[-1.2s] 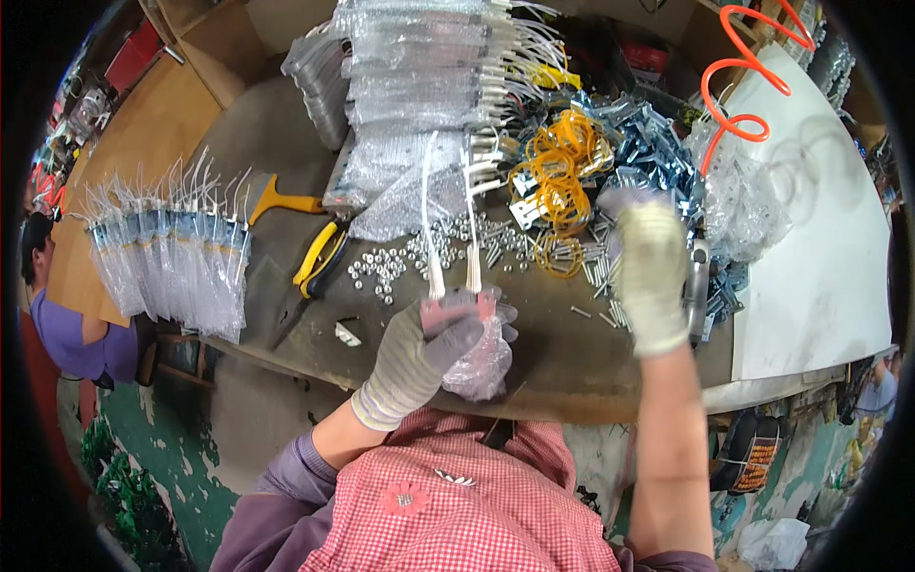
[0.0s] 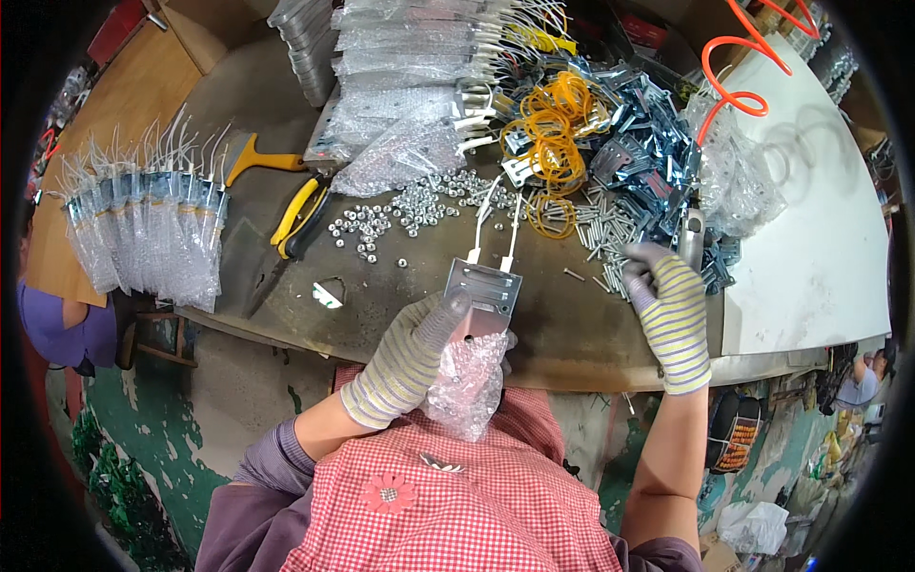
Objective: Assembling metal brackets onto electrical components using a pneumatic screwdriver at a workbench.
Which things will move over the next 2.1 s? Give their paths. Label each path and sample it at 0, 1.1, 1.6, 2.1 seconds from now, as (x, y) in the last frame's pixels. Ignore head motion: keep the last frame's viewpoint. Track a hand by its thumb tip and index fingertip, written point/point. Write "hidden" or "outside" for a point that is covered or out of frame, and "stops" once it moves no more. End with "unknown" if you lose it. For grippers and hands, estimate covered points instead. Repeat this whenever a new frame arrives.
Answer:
bluish metal bracket: (483, 290) (481, 282) (479, 276) (463, 289)
small silver screw: (573, 275) (552, 266) hidden hidden
left hand: (461, 295)/(489, 313) (454, 290)/(483, 312) (457, 290)/(483, 295) (476, 307)/(494, 287)
right hand: (630, 281)/(631, 255) (560, 277)/(554, 259) (514, 308)/(512, 291) (483, 314)/(460, 263)

